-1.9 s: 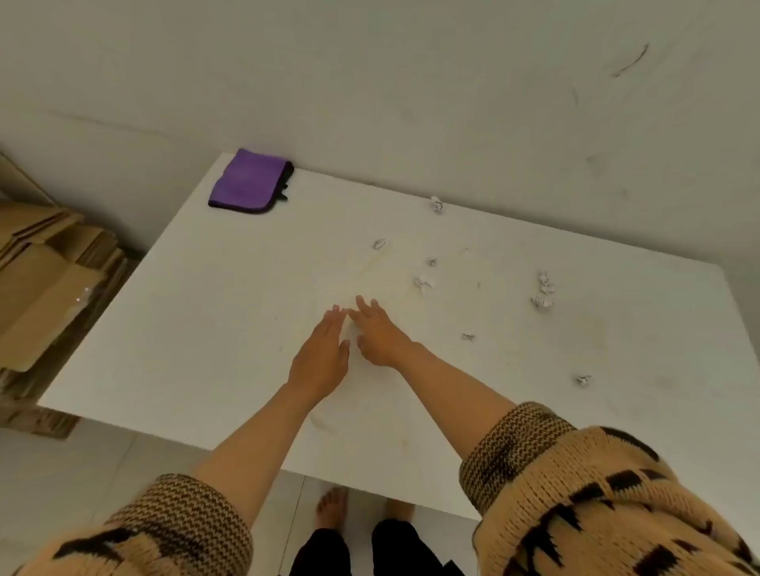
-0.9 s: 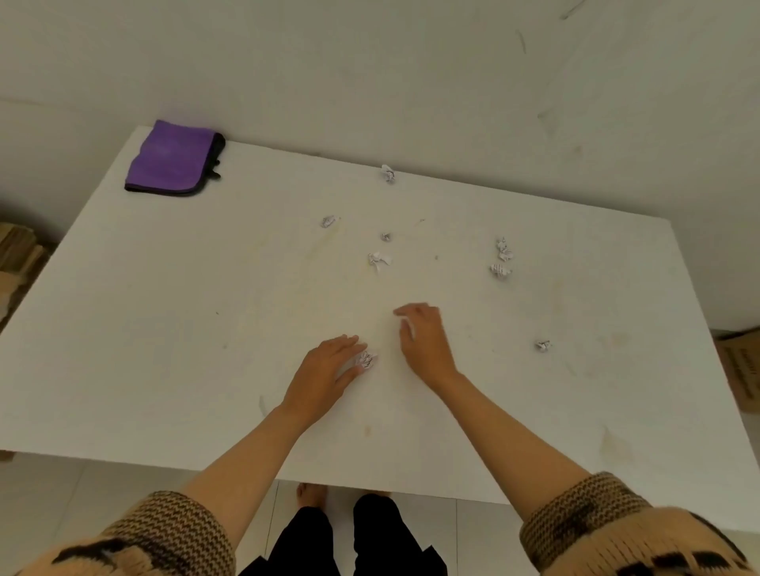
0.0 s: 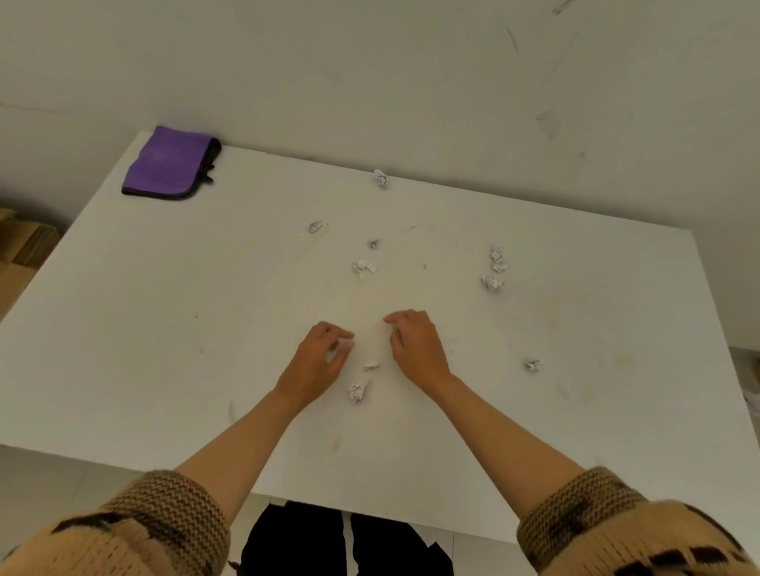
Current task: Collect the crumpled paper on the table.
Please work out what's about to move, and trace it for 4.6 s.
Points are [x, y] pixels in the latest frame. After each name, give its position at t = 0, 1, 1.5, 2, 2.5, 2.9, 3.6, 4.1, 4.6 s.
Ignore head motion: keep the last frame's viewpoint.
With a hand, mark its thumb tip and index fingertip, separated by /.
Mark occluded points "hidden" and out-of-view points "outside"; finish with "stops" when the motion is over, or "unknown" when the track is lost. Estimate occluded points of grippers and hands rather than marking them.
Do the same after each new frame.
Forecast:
crumpled paper ball: [359, 391] [359, 391] [366, 376] [372, 380] stops
crumpled paper ball: [362, 268] [346, 339] [358, 367] stops
small crumpled paper piece: [316, 226] [316, 226] [316, 226] [316, 226] [314, 227] [325, 254] [373, 346] stops
left hand: [349, 344]/[352, 337] [364, 344]/[368, 331] [360, 391]/[366, 356] [312, 275]/[313, 260] [311, 256]/[288, 225] [315, 268]/[307, 240] [342, 330]/[351, 332] [354, 213]/[358, 198] [381, 188]/[390, 175]
right hand: [398, 332]/[387, 318] [389, 330]/[384, 324] [378, 356]/[368, 353] [374, 249]/[368, 226] [318, 226]/[312, 225] [324, 256]/[320, 251] [385, 346]/[370, 333] [416, 253]/[426, 235] [414, 250]/[427, 239]

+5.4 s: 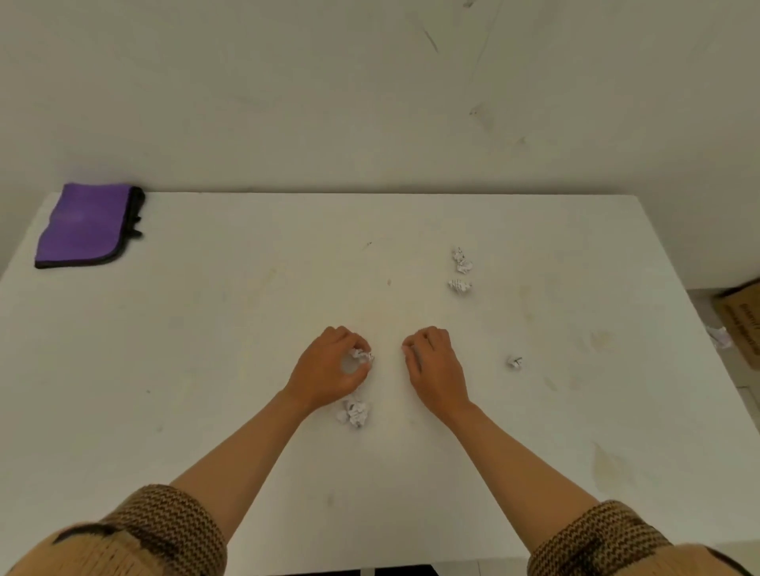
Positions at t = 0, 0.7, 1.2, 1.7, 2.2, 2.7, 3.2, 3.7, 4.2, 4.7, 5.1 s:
crumpled paper ball: [460, 285] [432, 318] [411, 342] [377, 381] [374, 382] [374, 382] [356, 382] [365, 402] hidden hidden hidden
elongated crumpled paper: [460, 260] [460, 260] [460, 260] [460, 260] [461, 253] [439, 291] [356, 369] [365, 388] hidden hidden hidden
small crumpled paper ball: [514, 362] [508, 348] [452, 377] [404, 379] [399, 376] [399, 376] [373, 382] hidden hidden hidden hidden
left hand: [371, 363]/[368, 354] [456, 309]/[475, 282] [423, 346]/[421, 339] [401, 395]/[390, 372] [420, 326]/[408, 280] [419, 325]/[401, 278] [379, 452]/[347, 351] [397, 440]/[353, 373] [262, 421]/[226, 389] [239, 399]/[216, 348] [243, 399]/[219, 349]
right hand: [411, 347]/[409, 348] [509, 376]/[496, 350] [450, 378]/[443, 366] [403, 382]/[398, 374] [463, 284]/[454, 246] [439, 289]/[430, 280] [386, 381]/[369, 358] [382, 407]/[369, 375] [312, 377]/[305, 374] [250, 353]/[250, 328] [245, 333]/[248, 333]

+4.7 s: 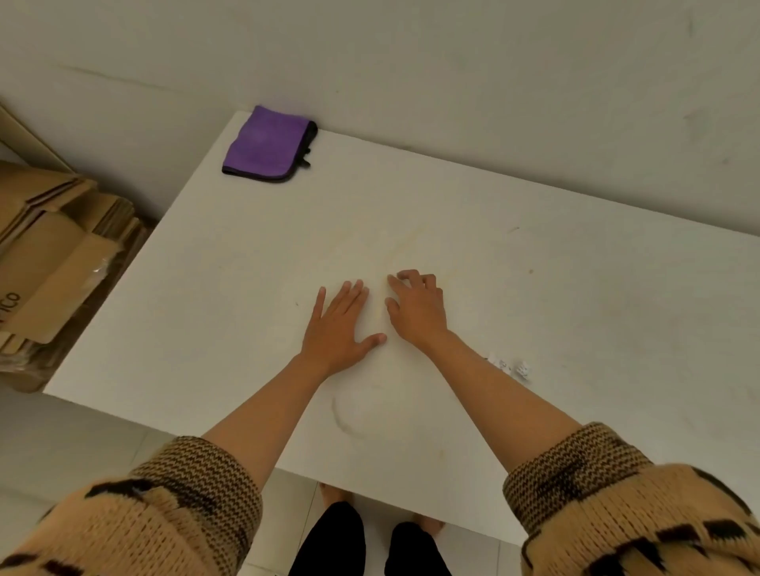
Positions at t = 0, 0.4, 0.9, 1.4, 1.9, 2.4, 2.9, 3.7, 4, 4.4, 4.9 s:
strip of yellowish clear tape: hidden [382, 304] [382, 304] [383, 299] [383, 293] [388, 282] stops
left hand: [385, 333]/[363, 283] [384, 335]/[365, 284] [385, 334]/[366, 283] [373, 287]/[373, 273] [383, 279]/[385, 275] [385, 272]/[386, 276] [371, 282]/[380, 271] [385, 276]/[386, 275] [385, 274]/[385, 277] [379, 276]/[384, 273] [392, 284]/[390, 279]
right hand: [391, 296]/[393, 274] [391, 277]/[389, 278] [396, 278]/[389, 278] [393, 279]/[392, 277] [400, 279]/[399, 280] [399, 280]/[392, 276] [399, 283]/[393, 278] [402, 295]/[409, 273] stops

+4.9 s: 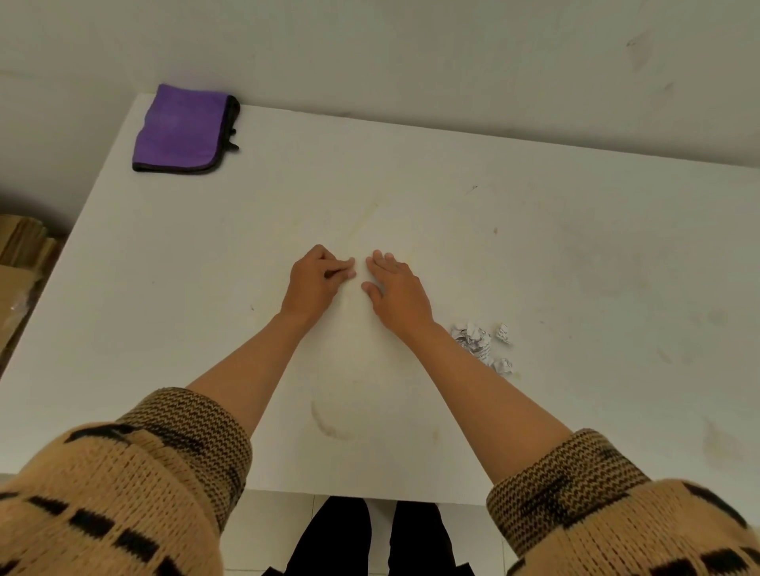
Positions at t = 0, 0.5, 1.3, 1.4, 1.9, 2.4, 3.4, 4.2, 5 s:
strip of yellowish clear tape: [354, 266] [350, 270] [411, 286] [421, 295] [433, 332] [436, 342] stops
strip of yellowish clear tape: hidden hidden hidden hidden hidden hidden [416, 245] [415, 251] [446, 316]
left hand: [354, 268]/[351, 263] [344, 263]/[349, 265] [407, 285]/[413, 291] [424, 294]/[424, 298] [434, 335]/[431, 329] [429, 314]/[422, 325] [420, 269]/[392, 231] [418, 270]/[391, 231] [447, 323]/[427, 307]
right hand: [367, 281]/[370, 254] [366, 283]/[370, 256] [415, 284]/[411, 286] [422, 290]/[421, 292] [437, 327]/[432, 326] [454, 295]/[439, 297] [422, 231]/[421, 234] [423, 232]/[427, 236] [445, 304]/[461, 310]

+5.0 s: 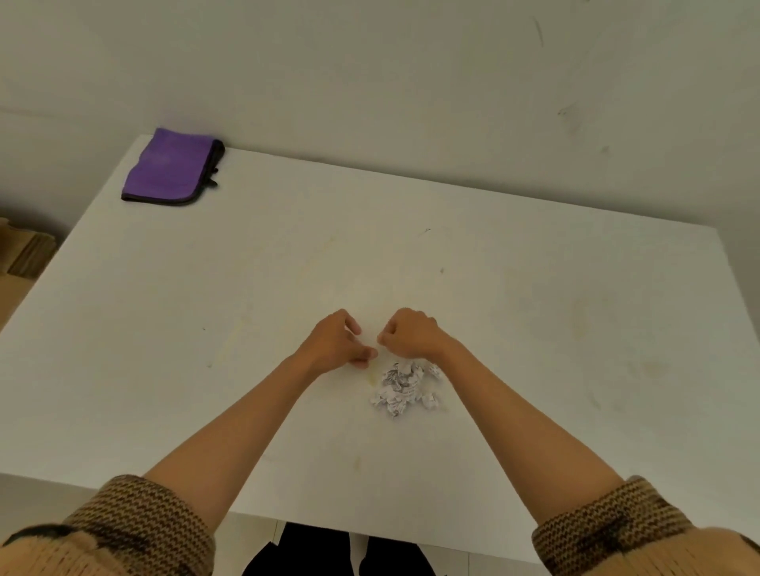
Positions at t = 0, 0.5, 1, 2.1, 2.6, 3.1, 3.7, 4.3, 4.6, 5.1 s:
strip of yellowish clear tape: [379, 348] [374, 369] hidden hidden hidden hidden hidden hidden hidden hidden
strip of yellowish clear tape: [232, 341] hidden hidden [246, 324] [268, 304] [349, 341] [368, 366] hidden hidden hidden
left hand: [377, 354]/[361, 338] [367, 367]/[367, 363] [322, 338]/[323, 337] [232, 316]/[239, 318] [269, 285]/[275, 289] [344, 338]/[350, 341] [359, 366]/[365, 355] [316, 279]/[302, 250] [322, 277]/[304, 244] [322, 274]/[303, 242]
right hand: [381, 336]/[393, 343] [378, 356]/[378, 354] [356, 327]/[358, 326] [272, 333]/[279, 307] [266, 316]/[254, 314] [351, 336]/[348, 335] [369, 360]/[366, 360] [348, 276]/[349, 284] [336, 238]/[341, 225] [344, 224]/[346, 229]

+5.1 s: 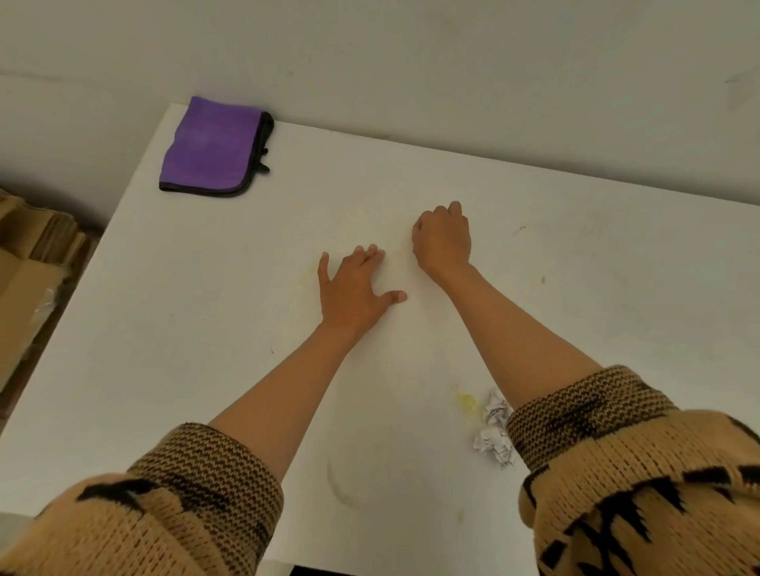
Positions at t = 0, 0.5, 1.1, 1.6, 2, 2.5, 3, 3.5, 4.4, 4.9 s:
strip of yellowish clear tape: hidden hidden hidden [419, 234] [419, 238] [416, 236] [413, 251] [445, 287] [478, 411] [466, 412]
left hand: [405, 287]/[379, 245] [403, 284]/[379, 246] [409, 237]/[411, 216] [417, 232]/[414, 226] [418, 231]/[411, 223] [412, 233]/[412, 224] [400, 256]/[403, 249] [422, 292]/[434, 289] [472, 411]/[470, 407] [453, 409]/[453, 399]
right hand: [427, 223]/[426, 227] [425, 230]/[422, 233] [422, 237]/[419, 229] [426, 235]/[418, 231] [425, 237]/[422, 227] [425, 232]/[425, 229] [423, 243]/[413, 260] [451, 285]/[440, 298] [479, 405]/[477, 404] [466, 401]/[464, 402]

